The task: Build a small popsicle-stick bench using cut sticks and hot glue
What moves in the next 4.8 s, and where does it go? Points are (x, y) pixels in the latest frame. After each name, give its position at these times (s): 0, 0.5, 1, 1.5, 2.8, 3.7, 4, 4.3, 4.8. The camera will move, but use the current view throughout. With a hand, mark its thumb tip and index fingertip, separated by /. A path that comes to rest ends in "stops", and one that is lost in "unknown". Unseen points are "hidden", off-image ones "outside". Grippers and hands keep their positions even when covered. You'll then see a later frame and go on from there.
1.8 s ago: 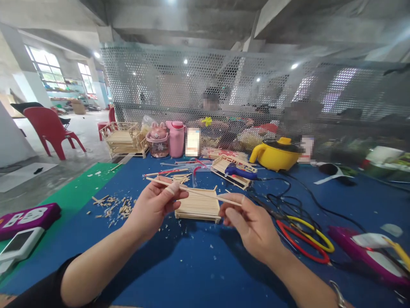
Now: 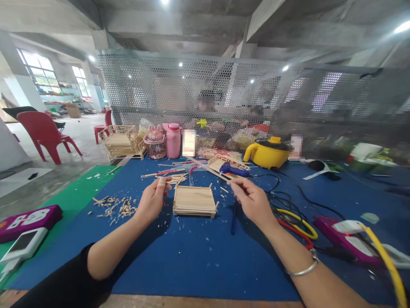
pair of thin wooden sticks: (211, 171) (210, 174) (207, 172) (200, 173) (196, 181) stops
left hand: (166, 178)/(173, 180) (177, 197)/(177, 193) (175, 189)/(174, 186) (173, 170)/(175, 171) (177, 179)/(179, 178) (178, 177)/(179, 178) (177, 176)/(179, 179) (180, 183)/(179, 181) (179, 185)/(179, 187)
right hand: (232, 184)/(229, 186) (224, 188)/(223, 195) (225, 185)/(224, 191) (226, 182)/(221, 181) (217, 184)/(212, 183) (213, 183)/(210, 184) (215, 181)/(212, 181) (210, 185)/(208, 184) (210, 184)/(207, 185)

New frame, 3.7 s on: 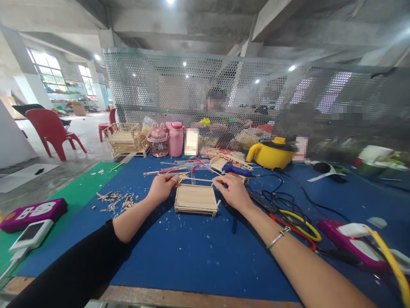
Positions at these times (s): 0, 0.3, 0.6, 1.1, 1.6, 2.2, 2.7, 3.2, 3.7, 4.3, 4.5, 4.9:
pair of thin wooden sticks: (198, 180) (200, 176) (200, 176) (198, 177) (199, 176) (197, 182) (202, 175) (204, 171) (202, 171) (202, 171) (206, 169) (198, 178)
left hand: (181, 175)/(181, 176) (180, 173)/(181, 177) (182, 180)/(181, 179) (181, 183)/(181, 185) (181, 183)/(181, 185) (181, 183)/(181, 186) (181, 183)/(182, 186) (182, 183)/(182, 187) (182, 184)/(182, 184) (182, 184)/(182, 185) (181, 179)/(181, 183) (180, 173)/(181, 173)
right hand: (215, 182)/(212, 182) (217, 180)/(214, 180) (212, 183)/(210, 183) (212, 182)/(209, 184) (213, 183)/(209, 184) (212, 185)/(212, 191) (214, 182)/(211, 185) (212, 182)/(209, 182) (213, 181)/(212, 184) (212, 181)/(212, 182) (217, 178)/(215, 176) (216, 180)/(212, 180)

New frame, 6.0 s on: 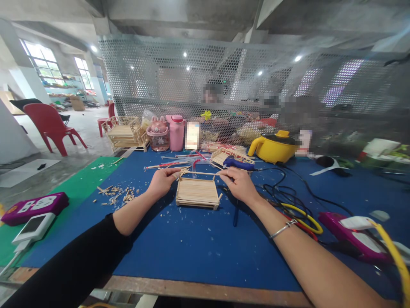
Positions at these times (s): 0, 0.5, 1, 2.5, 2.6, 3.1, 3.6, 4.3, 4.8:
pair of thin wooden sticks: (199, 173) (199, 173) (197, 173) (207, 181) (206, 180) (212, 191) (251, 238) (260, 272) (263, 287)
blue-handled cutting pliers: (236, 213) (236, 213) (236, 213) (236, 213) (236, 213) (248, 194) (267, 203) (268, 232) (246, 211)
left hand: (182, 172)/(182, 170) (182, 172)/(183, 170) (181, 172)/(183, 170) (195, 186)/(199, 188) (194, 185)/(197, 187) (199, 194)/(203, 195) (228, 238)/(235, 249) (239, 266)/(240, 275) (239, 278)/(240, 285)
right hand: (221, 175)/(216, 176) (220, 175)/(216, 174) (217, 175)/(214, 175) (256, 188)/(262, 176) (260, 195)/(261, 198) (263, 208)/(265, 211) (286, 223)/(283, 227) (294, 277)/(270, 254) (255, 255)/(242, 219)

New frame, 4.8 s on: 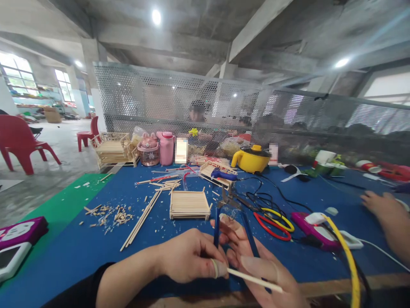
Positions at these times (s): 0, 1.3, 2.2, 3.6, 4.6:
pair of thin wooden sticks: (250, 278) (210, 198) (220, 209) (198, 184) (188, 185)
blue-handled cutting pliers: (232, 216) (227, 231) (228, 236) (232, 222) (232, 222)
left hand: (231, 273)/(233, 283) (206, 205)/(206, 219) (206, 217)/(209, 227) (189, 183)/(200, 176) (173, 183)/(174, 181)
right hand: (242, 251)/(230, 223) (249, 271)/(227, 223) (232, 250)/(218, 224) (218, 185)/(211, 176) (204, 185)/(200, 187)

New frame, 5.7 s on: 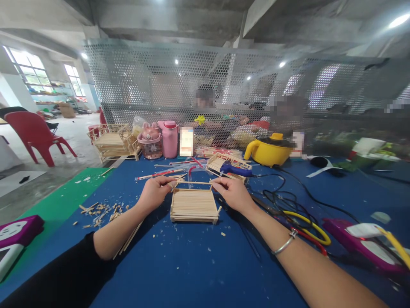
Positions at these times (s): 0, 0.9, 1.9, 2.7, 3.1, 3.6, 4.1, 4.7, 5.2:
pair of thin wooden sticks: (193, 182) (194, 183) (194, 183) (192, 182) (193, 183) (193, 183) (193, 183) (191, 173) (156, 176)
left hand: (175, 182)/(177, 181) (173, 184)/(179, 181) (174, 184)/(180, 181) (174, 175)/(175, 178) (179, 181)/(180, 183) (179, 181)/(179, 183) (177, 180)/(179, 182) (176, 176)/(178, 175) (158, 189)/(163, 199)
right hand: (214, 183)/(209, 184) (214, 183)/(208, 184) (213, 184)/(207, 183) (212, 183)/(206, 184) (215, 181)/(208, 181) (213, 183)/(209, 185) (214, 183)/(210, 185) (221, 178)/(217, 173) (231, 170)/(230, 164)

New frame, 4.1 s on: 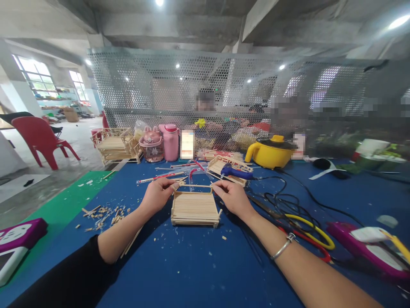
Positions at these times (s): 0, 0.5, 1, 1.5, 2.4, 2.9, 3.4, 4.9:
pair of thin wooden sticks: (194, 186) (192, 176) (156, 179) (165, 188) (166, 191) (165, 191) (165, 191) (154, 184)
blue hot glue gun: (235, 172) (235, 172) (231, 169) (239, 163) (248, 176) (238, 178) (237, 178) (199, 168)
left hand: (178, 184)/(179, 185) (177, 179)/(179, 178) (159, 192)/(164, 202) (170, 201)/(170, 206) (173, 207)/(164, 212) (173, 207)/(164, 212) (173, 208)/(166, 212) (156, 192)/(163, 201)
right hand: (214, 186)/(210, 188) (222, 181)/(218, 176) (232, 172)/(230, 166) (237, 170)/(238, 165) (245, 188)/(247, 188) (235, 185)/(237, 180) (236, 187)/(238, 187) (198, 178)/(198, 177)

